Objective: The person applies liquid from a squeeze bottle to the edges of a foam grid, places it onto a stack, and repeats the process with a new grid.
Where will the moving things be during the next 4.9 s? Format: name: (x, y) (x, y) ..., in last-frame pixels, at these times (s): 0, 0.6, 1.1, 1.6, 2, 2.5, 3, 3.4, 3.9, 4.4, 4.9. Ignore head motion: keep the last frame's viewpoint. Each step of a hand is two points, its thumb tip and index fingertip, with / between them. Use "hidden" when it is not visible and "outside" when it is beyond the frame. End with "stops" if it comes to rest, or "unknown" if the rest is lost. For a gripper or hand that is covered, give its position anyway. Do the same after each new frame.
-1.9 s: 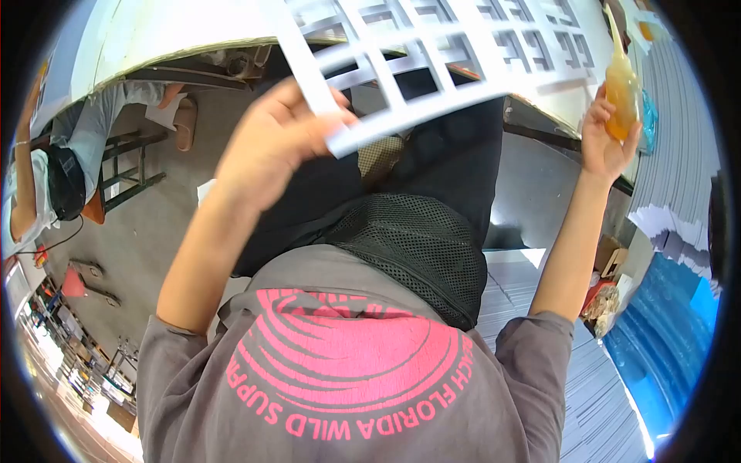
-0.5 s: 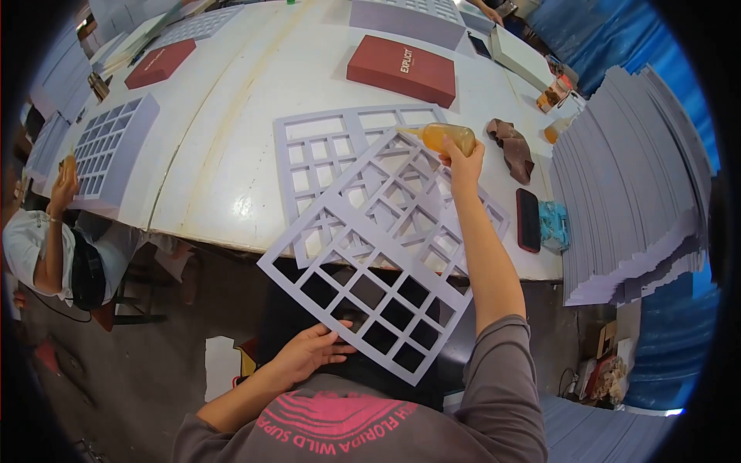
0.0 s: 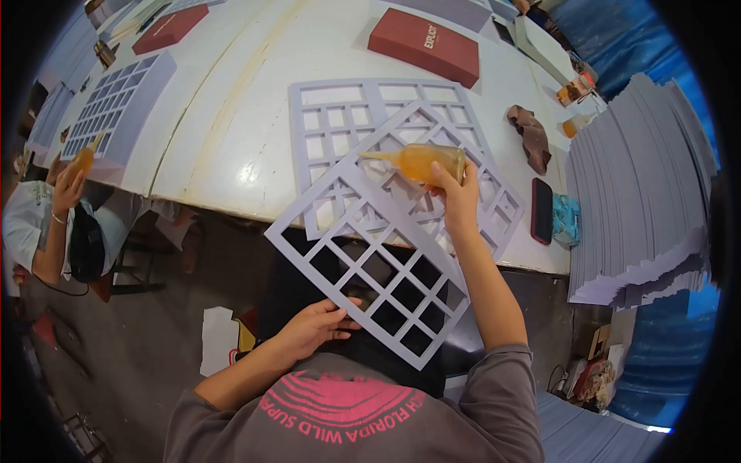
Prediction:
squeeze bottle of amber glue: (428, 163) (344, 242) (512, 169) (485, 199) (414, 258) (518, 224) (530, 225) (469, 279) (480, 280) (542, 248) (467, 310)
lavender foam grid: (399, 222) (396, 220) (400, 209) (400, 213) (398, 209) (393, 193) (396, 197) (395, 203) (394, 197) stops
left hand: (344, 310)/(359, 302) (348, 315)/(358, 303) (338, 298)/(350, 293) (347, 302)/(356, 295) (352, 311)/(357, 297) (321, 275)/(327, 264) (336, 301)/(343, 291) (344, 311)/(348, 293) (333, 306)/(338, 287) (314, 288)/(321, 272) (316, 285)/(322, 270)
right hand: (437, 164)/(448, 160) (360, 241)/(361, 226) (521, 169)/(526, 174) (495, 200)/(501, 199) (420, 265)/(434, 247) (531, 230)/(527, 226) (539, 228)/(541, 229) (477, 285)/(487, 272) (497, 285)/(490, 275) (550, 252)/(552, 254) (474, 316)/(483, 302)

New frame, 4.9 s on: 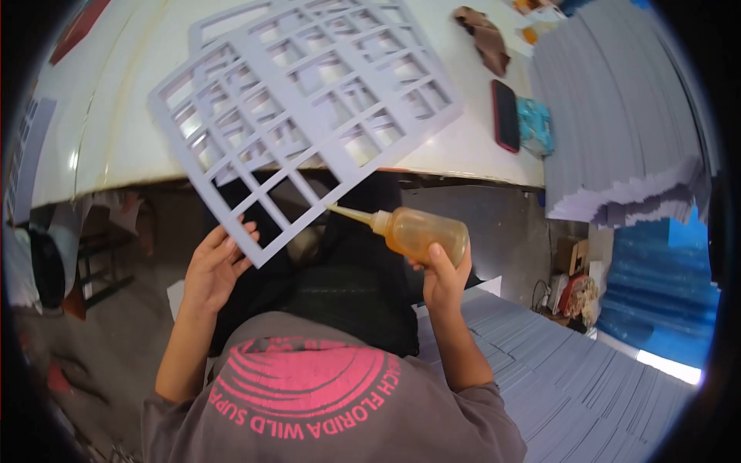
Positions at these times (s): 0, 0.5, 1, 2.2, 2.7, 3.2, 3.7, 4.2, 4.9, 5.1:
squeeze bottle of amber glue: (424, 237) (358, 264) (378, 259) (296, 33) (274, 86) (300, 155) (369, 33) (340, 188) (437, 70) (437, 92)
lavender foam grid: (307, 110) (289, 112) (283, 115) (303, 143) (292, 146) (273, 114) (270, 119) (273, 124) (258, 127) (257, 127)
left hand: (231, 239)/(240, 218) (221, 228)/(239, 211) (221, 228)/(234, 205) (178, 223)/(192, 202) (176, 230)/(191, 202) (144, 208)/(156, 179) (173, 231)/(181, 215) (183, 227)/(190, 202) (213, 230)/(221, 206) (230, 231)/(238, 205)
right hand: (433, 245)/(444, 226) (371, 279)/(374, 239) (385, 276)/(407, 235) (305, 28)/(328, 24) (280, 76)/(298, 63) (321, 147)/(316, 133) (379, 28)/(394, 31) (350, 189)/(360, 164) (448, 68)/(460, 71) (448, 90)/(456, 89)

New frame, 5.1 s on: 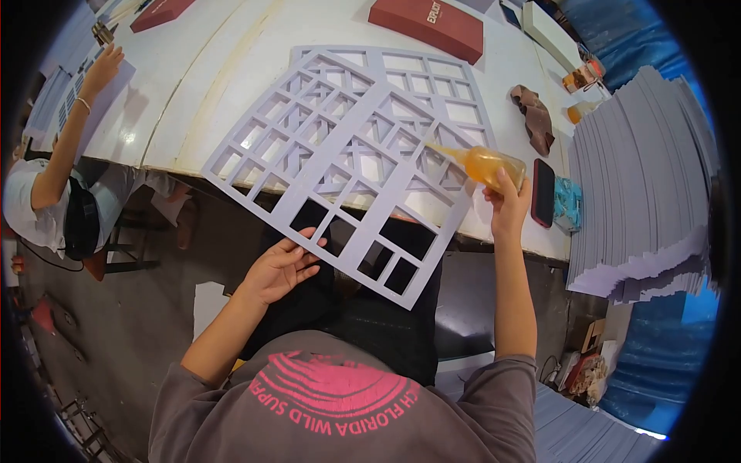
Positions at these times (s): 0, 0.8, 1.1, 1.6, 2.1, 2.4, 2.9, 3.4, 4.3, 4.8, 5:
squeeze bottle of amber glue: (492, 169) (524, 206) (528, 203) (464, 293) (473, 290) (458, 303) (503, 226) (541, 184) (542, 180) stops
lavender foam grid: (344, 168) (332, 159) (338, 160) (337, 165) (338, 163) (338, 164) (332, 153) (353, 65) (424, 14) stops
left hand: (300, 248)/(311, 229) (269, 222)/(274, 200) (278, 248)/(290, 224) (294, 266)/(311, 244) (295, 264)/(310, 242) (294, 263)/(309, 238) (252, 220)/(264, 205) (250, 86)/(258, 61) (460, 67)/(453, 62) (513, 151)/(499, 164) (501, 274)/(487, 278)
right hand: (502, 169)/(507, 168) (539, 213)/(530, 208) (537, 207)/(541, 207) (473, 299)/(482, 281) (480, 299)/(492, 278) (475, 313)/(471, 286) (525, 236)/(505, 224) (557, 202)/(541, 181) stops

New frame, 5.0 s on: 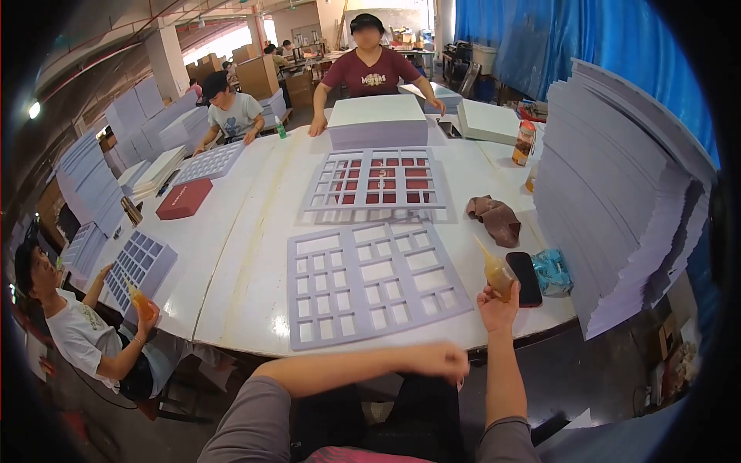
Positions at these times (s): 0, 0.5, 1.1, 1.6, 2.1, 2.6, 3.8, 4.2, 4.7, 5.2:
squeeze bottle of amber glue: (498, 274) (497, 276) (496, 276) (496, 275) (495, 278) (496, 278) (495, 278) (491, 277) (498, 278) (420, 254)
lavender foam grid: (373, 281) (373, 281) (373, 281) (373, 281) (373, 281) (373, 281) (373, 281) (377, 274) (373, 307) (388, 333)
left hand: (465, 371)/(459, 378) (443, 425)/(445, 427) (351, 274)/(359, 284) (278, 297)/(267, 286) (284, 310)/(277, 298) (285, 312)/(278, 299) (294, 314)/(286, 303) (301, 303)/(288, 288) (315, 355)/(324, 352) (357, 398)/(368, 397)
right hand: (518, 282)/(499, 277) (517, 281)/(497, 277) (517, 281)/(497, 277) (517, 281)/(497, 277) (515, 285)/(497, 280) (515, 286)/(497, 281) (515, 285)/(499, 281) (513, 285)/(496, 281) (506, 282)/(511, 275) (418, 260)/(439, 241)

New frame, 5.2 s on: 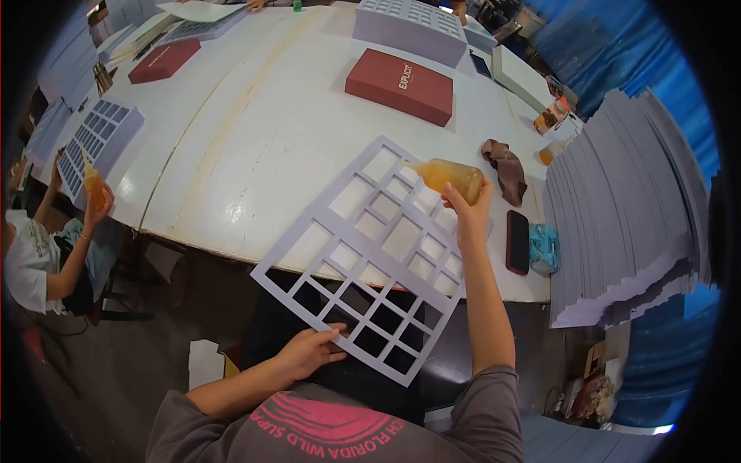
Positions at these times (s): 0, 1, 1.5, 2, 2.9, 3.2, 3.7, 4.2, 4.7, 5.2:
squeeze bottle of amber glue: (449, 178) (390, 203) (311, 283) (473, 202) (416, 245) (350, 289) (491, 246) (480, 255) (377, 333) (507, 277)
lavender foam grid: (373, 252) (375, 252) (373, 250) (362, 239) (363, 239) (362, 237) (357, 227) (358, 229) stops
left hand: (334, 331)/(344, 329) (332, 331)/(344, 332) (336, 339)/(347, 334) (309, 313)/(321, 307) (326, 327)/(336, 318) (328, 335)/(335, 321) (294, 308)/(306, 301) (299, 327)/(310, 309) (301, 328)/(312, 311) (291, 318)/(296, 298)
right hand: (449, 185)/(472, 173) (398, 202)/(408, 198) (321, 288)/(333, 264) (481, 201)/(486, 207) (425, 245)/(433, 241) (355, 294)/(370, 277) (501, 250)/(504, 250) (488, 257)/(492, 258) (382, 340)/(400, 320) (515, 281)/(519, 281)

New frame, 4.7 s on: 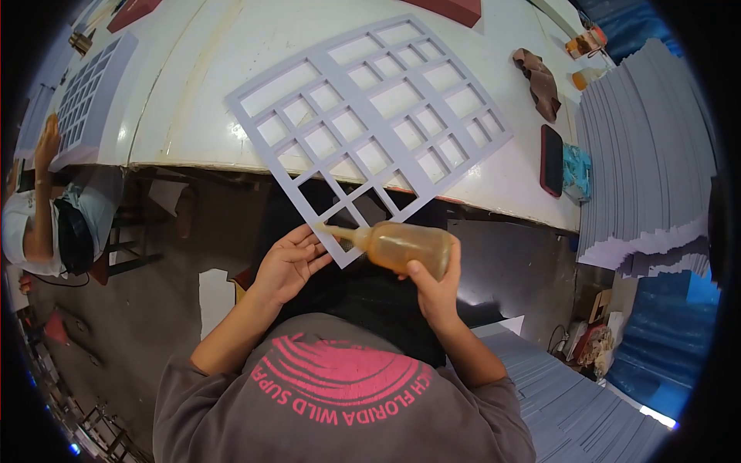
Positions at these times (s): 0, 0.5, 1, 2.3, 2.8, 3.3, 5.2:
squeeze bottle of amber glue: (405, 249) (548, 195) (520, 219) (443, 217) (447, 222) (435, 212) (320, 125)
lavender foam grid: (375, 125) (378, 127) (380, 127) (354, 123) (349, 127) (341, 133) (291, 162)
left hand: (312, 245)/(325, 223) (300, 234)/(306, 209) (302, 234)/(309, 211) (282, 225)/(299, 214) (286, 227)/(299, 207) (290, 229)/(300, 205) (289, 235)/(307, 221)
right hand: (412, 258)/(432, 233) (558, 201)/(560, 202) (530, 224)/(533, 221) (484, 232)/(452, 216) (486, 232)/(452, 220) (476, 223)/(441, 210) (368, 143)/(348, 112)

